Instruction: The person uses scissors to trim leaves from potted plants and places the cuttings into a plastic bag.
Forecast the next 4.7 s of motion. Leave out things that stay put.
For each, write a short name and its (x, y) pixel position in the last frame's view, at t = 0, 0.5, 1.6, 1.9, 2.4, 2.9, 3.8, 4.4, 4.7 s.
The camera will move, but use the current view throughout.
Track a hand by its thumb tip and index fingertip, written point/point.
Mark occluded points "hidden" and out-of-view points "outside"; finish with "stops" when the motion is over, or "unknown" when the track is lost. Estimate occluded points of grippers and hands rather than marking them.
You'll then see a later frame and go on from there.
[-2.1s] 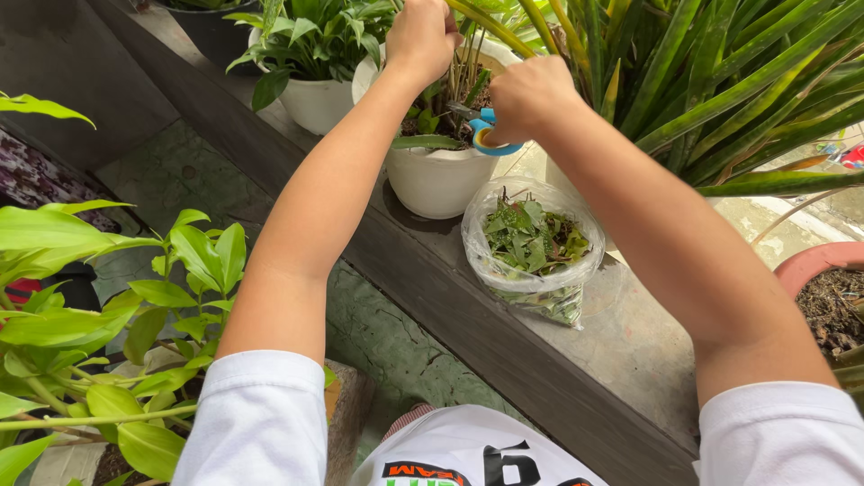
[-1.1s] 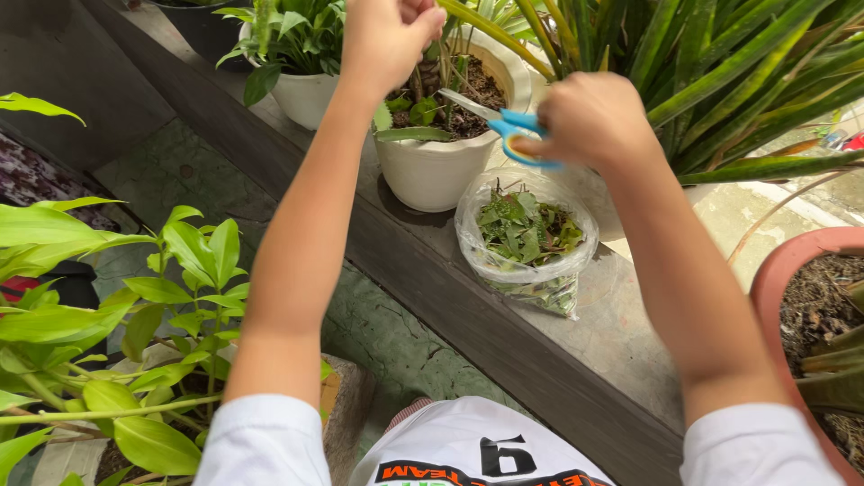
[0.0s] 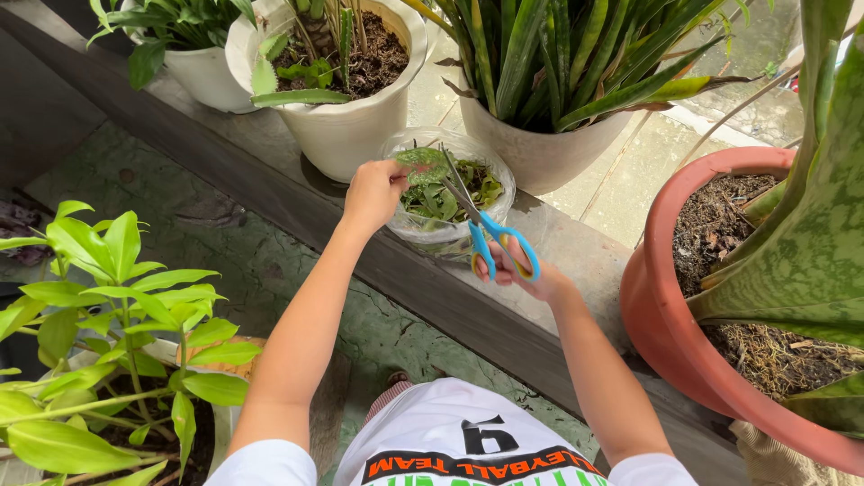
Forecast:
blue-handled scissors: (481, 221) (477, 223) (467, 242) (458, 225) (457, 239) (449, 219) (466, 211) (465, 200) (463, 210)
mottled green leaf with stem: (423, 163) (405, 155) (419, 162) (422, 167) (422, 165) (417, 166) (421, 170) (415, 172) (399, 162)
left hand: (407, 182)/(407, 174) (396, 174)/(391, 173) (407, 168)/(404, 168) (413, 177)/(409, 174) (404, 168)/(403, 166) (408, 172)/(409, 172) (406, 167)/(408, 177) (401, 180)/(399, 178) (390, 168)/(388, 170)
right hand: (516, 235)/(484, 271) (504, 244)/(480, 271) (499, 259)/(470, 291) (485, 245)/(462, 274) (490, 251)/(458, 290) (463, 236)/(462, 264) (474, 230)/(481, 259) (477, 217)/(484, 246) (478, 225)/(479, 257)

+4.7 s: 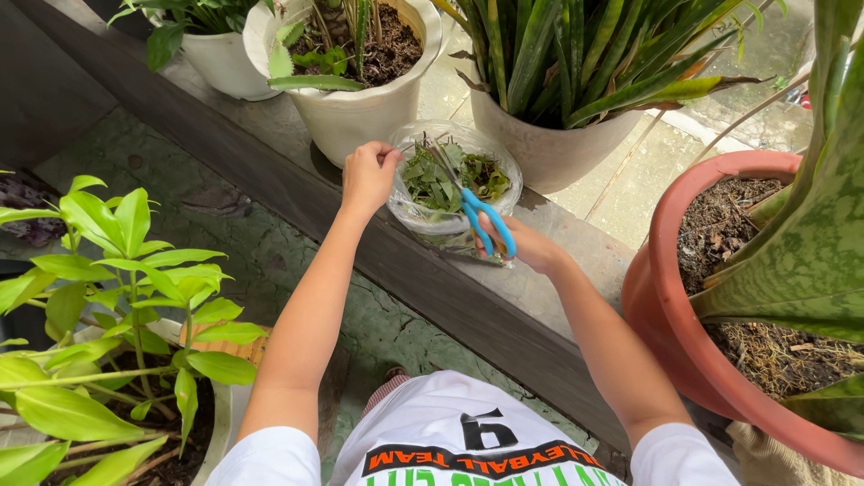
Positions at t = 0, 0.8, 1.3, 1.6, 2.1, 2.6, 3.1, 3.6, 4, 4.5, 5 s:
blue-handled scissors: (468, 197) (471, 197) (467, 194) (470, 209) (469, 194) (460, 201) (479, 197) (411, 97) (361, 50) outside (364, 12)
mottled green leaf with stem: (408, 147) (408, 156) (420, 172) (407, 156) (423, 167) (419, 162) hidden hidden hidden hidden hidden
left hand: (398, 153)/(396, 155) (396, 157)/(394, 157) (407, 172)/(403, 170) (399, 156)/(396, 158) (409, 169)/(407, 166) (417, 160)/(413, 164) (422, 161)/(418, 154) (313, 44)/(314, 46) (289, 3)/outside outside (317, 5)/(311, 1)
right hand: (482, 212)/(481, 245) (487, 210)/(485, 247) (475, 211)/(486, 241) (485, 225)/(484, 257) (480, 210)/(483, 241) (470, 218)/(473, 250) (485, 217)/(487, 243) (435, 96)/(438, 147) (358, 25)/(387, 87) outside/(382, 38) outside/(395, 42)

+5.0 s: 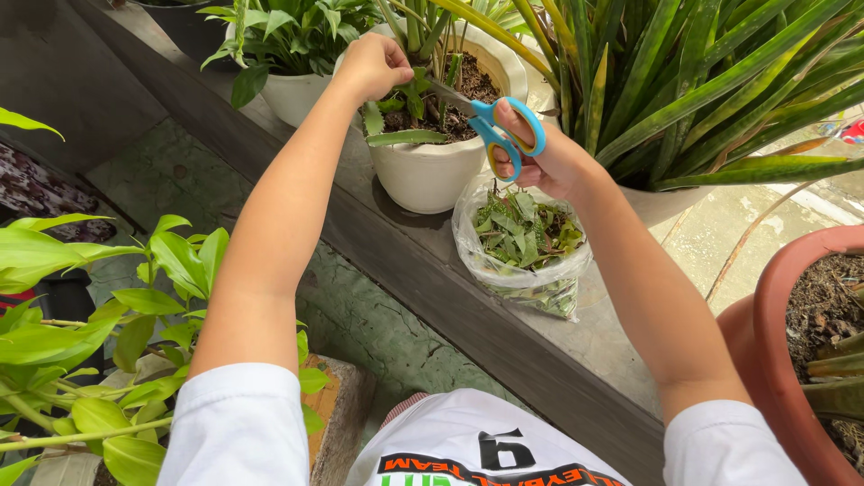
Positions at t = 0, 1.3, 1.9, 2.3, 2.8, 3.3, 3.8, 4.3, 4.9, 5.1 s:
blue-handled scissors: (481, 116) (478, 132) (509, 147) (539, 297) (556, 316) (560, 338) (552, 322) (548, 316) (542, 328) (537, 310)
small green leaf: (416, 86) (439, 70) (433, 51) (462, 203) (483, 254) (489, 251) (494, 249) (510, 250) (495, 238) (498, 241)
left hand: (407, 76)/(401, 71) (436, 52)/(436, 47) (425, 36)/(422, 37) (454, 198)/(462, 198) (475, 255)/(477, 256) (478, 252)/(481, 253) (484, 248)/(484, 244) (508, 251)/(505, 241) (488, 239)/(480, 228) (496, 244)/(492, 233)
right hand: (503, 98)/(505, 143) (487, 157)/(522, 132) (518, 190)/(566, 177) (567, 325)/(535, 338) (577, 335)/(557, 361) (587, 359)/(559, 383) (564, 346)/(556, 367) (555, 343)/(552, 356) (556, 355)/(541, 371) (545, 338)/(539, 356)

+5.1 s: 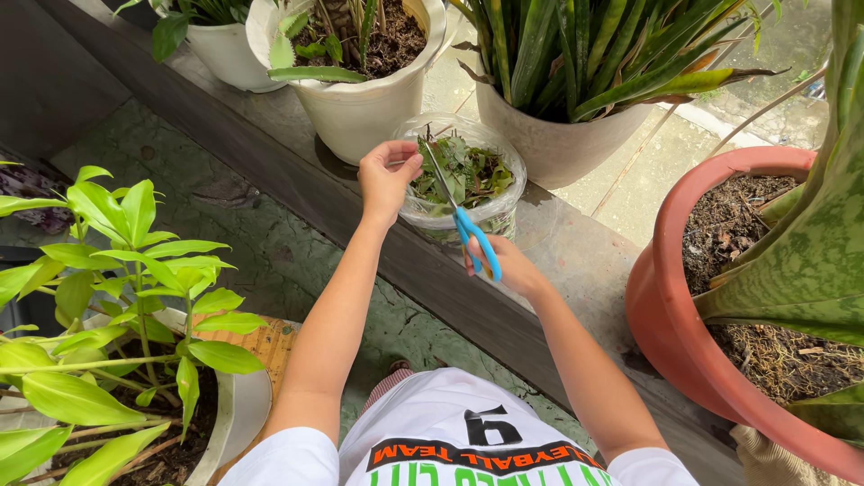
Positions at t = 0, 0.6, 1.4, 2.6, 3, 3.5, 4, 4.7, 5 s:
blue-handled scissors: (462, 217) (457, 213) (486, 201) (343, 7) outside (444, 114) (466, 215) (488, 239) (476, 235)
tiny green leaf sprig: hidden hidden hidden (307, 8) outside (374, 37) (433, 155) (440, 175) (449, 179)
left hand: (417, 156)/(414, 146) (412, 150)/(404, 138) (420, 156)/(420, 145) outside outside (351, 36)/(350, 27) (427, 153)/(425, 154) (431, 169)/(429, 170) (443, 178)/(441, 176)
right hand: (469, 241)/(470, 264) (472, 229)/(463, 261) (486, 230)/(514, 249) outside/(378, 34) outside/(371, 3) (464, 133)/(464, 173) (481, 234)/(481, 266) (496, 266)/(487, 285) (480, 265)/(487, 280)

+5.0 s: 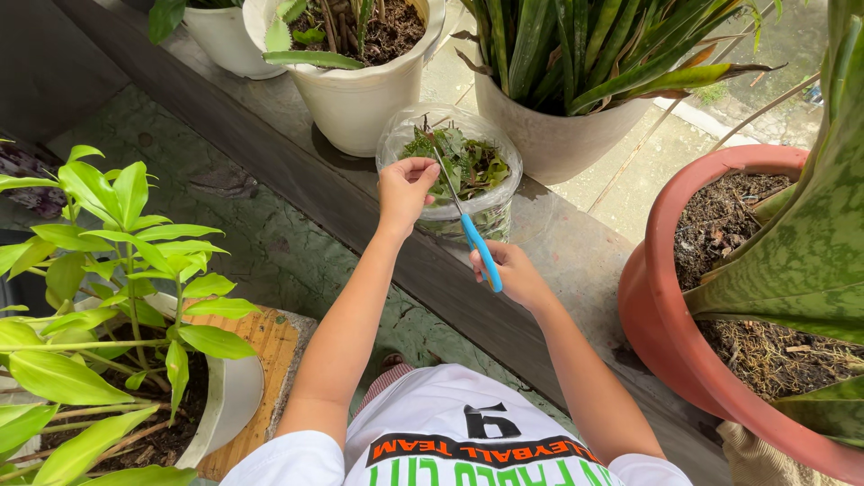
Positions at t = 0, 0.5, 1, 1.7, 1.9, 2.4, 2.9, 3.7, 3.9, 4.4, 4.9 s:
blue-handled scissors: (468, 224) (484, 219) (488, 184) (471, 163) (471, 156) (448, 128) (429, 13) (423, 27) (423, 28) (383, 48) (396, 63)
white scalloped-rim pot with plant: (352, 69) (352, 69) (352, 69) (352, 69) (352, 69) (352, 69) (363, 61) (334, 69) (329, 64) (308, 65) (289, 49)
left hand: (437, 167)/(435, 165) (424, 160)/(422, 147) (420, 142)/(419, 138) (424, 143)/(422, 137) (405, 126)/(401, 122) (270, 98)/(281, 101) (268, 33)/(276, 53) (230, 71)/(242, 76) (279, 86)/(264, 74) (228, 68)/(231, 57) (167, 90)/(240, 90)
right hand: (471, 254)/(478, 269) (509, 232)/(488, 261) (504, 205)/(490, 232) (480, 188)/(472, 215) (478, 181)/(469, 210) (445, 167)/(449, 175) (404, 46)/(423, 61) (390, 43)/(394, 57) (392, 45)/(396, 58) (346, 60)/(351, 74) (383, 90)/(393, 106)

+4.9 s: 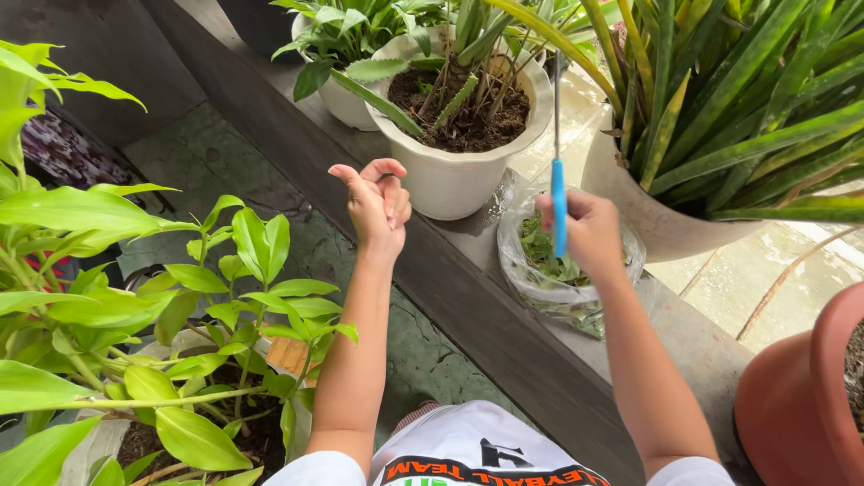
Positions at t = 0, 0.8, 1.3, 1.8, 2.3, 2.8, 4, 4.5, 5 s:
blue-handled scissors: (558, 175) (551, 150) (539, 142) (533, 141) (520, 169) (544, 159) (521, 133) (532, 125) (585, 260)
pale arrowhead leaf on long stem: hidden hidden hidden hidden hidden (333, 47) (332, 67) (293, 91) (359, 237)
left hand: (331, 167)/(398, 176) (340, 187)/(401, 204) (412, 166)/(433, 167) (461, 118)/(459, 122) (505, 105)/(498, 91) (436, 102)/(433, 101) (435, 92)/(433, 96) (419, 90)/(420, 93) (471, 205)/(469, 207)
right hand: (540, 200)/(541, 212) (554, 174)/(591, 193) (537, 163)/(578, 190) (541, 170)/(575, 184) (533, 202)/(565, 197) (554, 199)/(599, 184) (536, 160)/(585, 144) (542, 156)/(586, 149) (583, 302)/(574, 306)

